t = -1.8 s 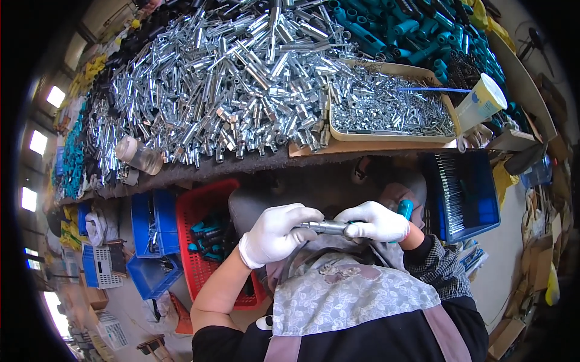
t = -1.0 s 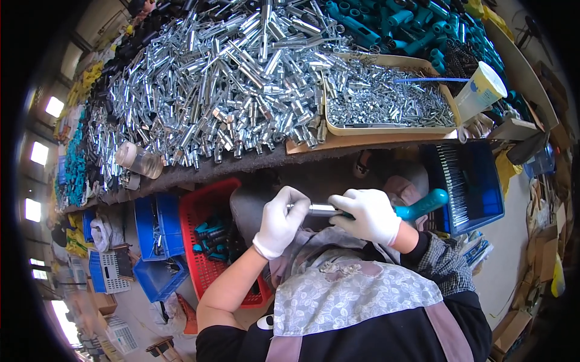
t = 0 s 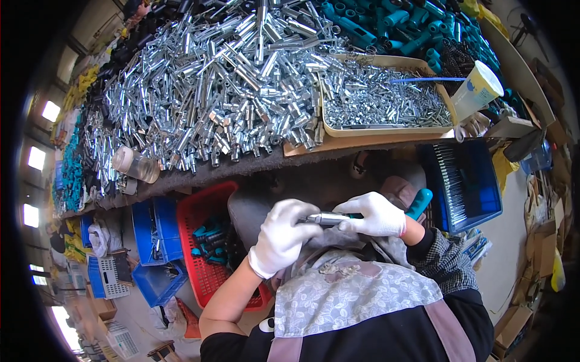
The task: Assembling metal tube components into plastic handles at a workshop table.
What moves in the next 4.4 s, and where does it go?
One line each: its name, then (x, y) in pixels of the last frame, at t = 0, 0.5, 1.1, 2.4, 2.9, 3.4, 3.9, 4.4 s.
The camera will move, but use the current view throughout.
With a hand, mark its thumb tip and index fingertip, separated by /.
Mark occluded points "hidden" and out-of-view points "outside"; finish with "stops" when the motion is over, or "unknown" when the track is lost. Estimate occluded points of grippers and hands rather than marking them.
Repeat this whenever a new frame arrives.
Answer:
assembled teal and black tool with metal tip: (364, 218) (364, 220) (361, 224) (320, 242) (332, 225) (330, 216) (320, 214) (240, 208)
left hand: (307, 230)/(319, 226) (304, 229)/(309, 216) (314, 243)/(319, 226) (318, 248)/(313, 228) (337, 230)/(328, 214) (330, 225)/(323, 213) (332, 221)/(326, 213) (232, 237)/(217, 217)
right hand: (341, 228)/(336, 213) (339, 230)/(333, 215) (343, 238)/(340, 233) (322, 228)/(322, 228) (324, 213)/(323, 213) (322, 196)/(320, 206) (314, 197)/(309, 194) (367, 176)/(361, 173)

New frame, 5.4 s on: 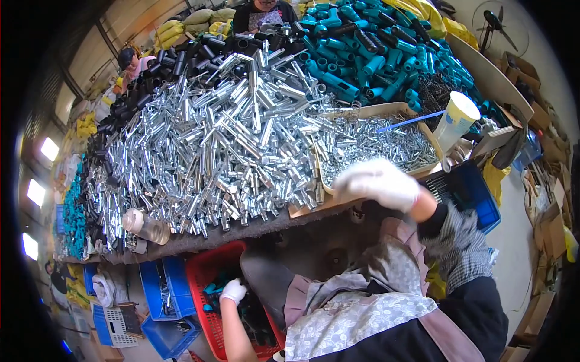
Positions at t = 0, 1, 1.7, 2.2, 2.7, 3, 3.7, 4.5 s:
slotted steel tube: hidden (361, 181) (314, 251) (288, 258) (313, 236) (319, 253) (326, 252) (321, 281)
left hand: (254, 278)/(253, 274) (299, 112)/(295, 102) (321, 261)/(305, 252) (294, 263)/(282, 254) (317, 244)/(305, 233) (315, 264)/(313, 251) (325, 269)/(321, 247) (325, 283)/(320, 279)
right hand: (356, 186)/(344, 187) (368, 174)/(361, 166) (349, 203)/(351, 200) (336, 126)/(340, 119) (311, 203)/(315, 194) (334, 252)/(328, 248) (338, 251)/(339, 236) (334, 142)/(323, 137)

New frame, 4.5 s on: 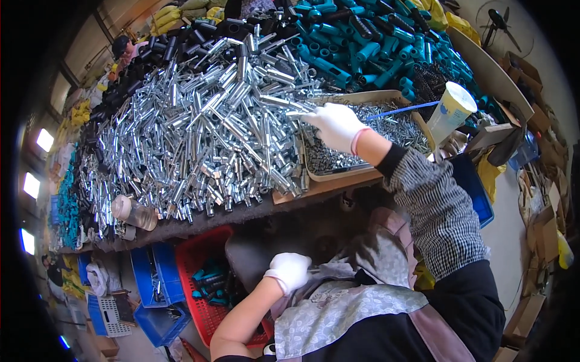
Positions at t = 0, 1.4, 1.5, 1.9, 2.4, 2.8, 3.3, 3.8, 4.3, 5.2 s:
slotted steel tube: (306, 270) (333, 253) (336, 255) (337, 258) (336, 257) (327, 242) (288, 244) (295, 254) (305, 259) (310, 253)
short wire spring: hidden (346, 247) (347, 247) (351, 251) (349, 249) (341, 229) (298, 222) (312, 234) (325, 244) (330, 239)
thin steel plunger rod: hidden hidden hidden hidden (435, 208) (374, 227) (321, 251) (338, 231) (351, 233) (333, 236)
left hand: (310, 272)/(305, 268) (334, 265)/(334, 243) (337, 265)/(337, 247) (335, 266)/(334, 255) (334, 265)/(332, 253) (326, 256)/(322, 239) (292, 254)/(284, 240) (299, 262)/(293, 245) (307, 267)/(303, 251) (312, 263)/(307, 248)
right hand: (323, 128)/(312, 122) (351, 253)/(345, 242) (352, 257)/(346, 245) (443, 207)/(442, 205) (436, 210)/(436, 208) (397, 218)/(396, 210) (326, 257)/(321, 248) (347, 234)/(346, 231) (360, 231)/(358, 228) (346, 248)/(338, 232)

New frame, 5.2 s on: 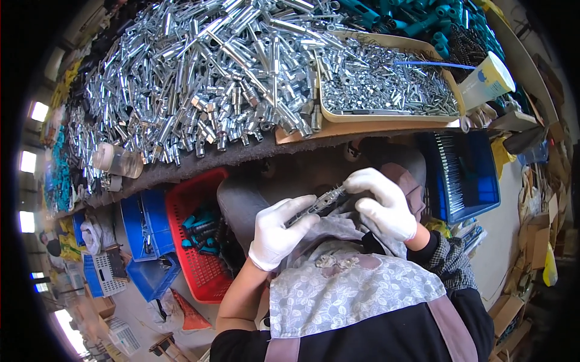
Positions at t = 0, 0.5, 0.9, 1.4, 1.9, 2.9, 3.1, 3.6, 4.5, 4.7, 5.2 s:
slotted steel tube: (314, 207) (319, 207) (308, 205) (308, 202) (304, 197) (312, 239) (315, 240) hidden hidden hidden hidden
short wire spring: (339, 192) (338, 195) (328, 191) (328, 188) (324, 178) hidden hidden hidden hidden hidden hidden
teal plastic handle housing: (361, 9) (361, 9) (361, 9) outside (377, 108) (341, 228) (344, 230) (357, 213) (326, 219) stops
left hand: (315, 219)/(311, 200) (318, 218)/(315, 201) (308, 213)/(305, 198) (310, 212)/(307, 198) (305, 208)/(300, 189) (331, 249)/(331, 221) (333, 250)/(334, 222) (349, 230)/(349, 201) (325, 231)/(321, 211) (328, 223)/(321, 206) (331, 226)/(324, 209)
right hand: (357, 206)/(349, 185) (347, 217)/(339, 194) (390, 122)/(383, 113) (358, 14)/(361, 8) (396, 117)/(390, 102) (348, 231)/(342, 210) (352, 229)/(345, 215) (353, 190)/(348, 178) (346, 208)/(343, 204) (344, 205)/(342, 202) (342, 216)/(342, 208)

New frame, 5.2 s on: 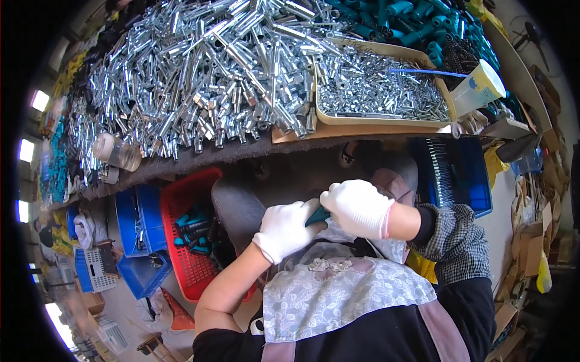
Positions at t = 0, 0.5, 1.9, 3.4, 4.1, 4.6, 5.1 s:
teal plastic handle housing: (320, 214) (322, 222) (317, 211) (326, 199) (325, 185) (323, 183) (319, 181)
left hand: (323, 226)/(317, 209) (323, 236)/(322, 212) (314, 221)/(321, 174) (320, 216)/(317, 195) (320, 204)/(313, 182) (317, 200)/(313, 180) (313, 197)/(312, 178)
right hand: (335, 216)/(334, 208) (327, 228)/(332, 218) (323, 195)/(329, 194) (352, 97)/(355, 97) (333, 103)/(336, 100) (368, 100)/(378, 95) (371, 97)/(371, 94)

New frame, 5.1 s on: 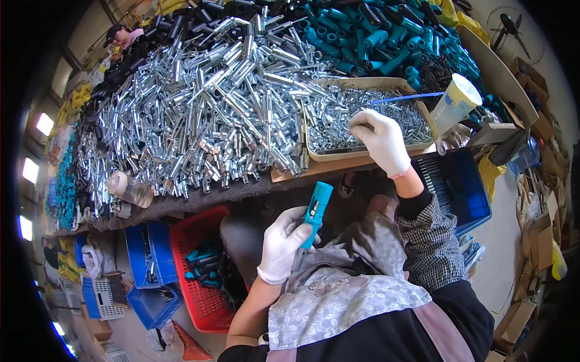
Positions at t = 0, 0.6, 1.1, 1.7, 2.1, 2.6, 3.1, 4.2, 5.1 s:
slotted steel tube: (300, 258) (308, 251) (309, 253) (296, 239) (280, 241) (292, 250) (301, 261) hidden hidden
teal plastic handle housing: (314, 212) (318, 203) (319, 207) (296, 186) (281, 191) (294, 199) (321, 217) (324, 209) (299, 189)
small steel pin: (351, 125) (322, 213) hidden hidden hidden hidden hidden hidden hidden
black grip sleeve: hidden hidden hidden hidden (299, 38) (310, 52) (340, 173) (322, 213) (298, 191)
long dark coil spring: hidden hidden hidden hidden hidden hidden hidden (339, 177) (315, 173)
left hand: (310, 226)/(309, 210) (315, 224)/(310, 203) (312, 222)/(319, 209) (282, 202)/(301, 192) (264, 203)/(287, 194) (279, 212)/(297, 200) (311, 225)/(320, 215) (332, 226)/(318, 204) (312, 207)/(291, 176)
right hand: (355, 132)/(354, 129) (320, 213)/(327, 208) (309, 211)/(312, 197) (283, 196)/(281, 181) (290, 48)/(296, 39) (307, 56)/(314, 46) (351, 170)/(339, 155) (363, 171)/(357, 162) (311, 120)/(306, 121)

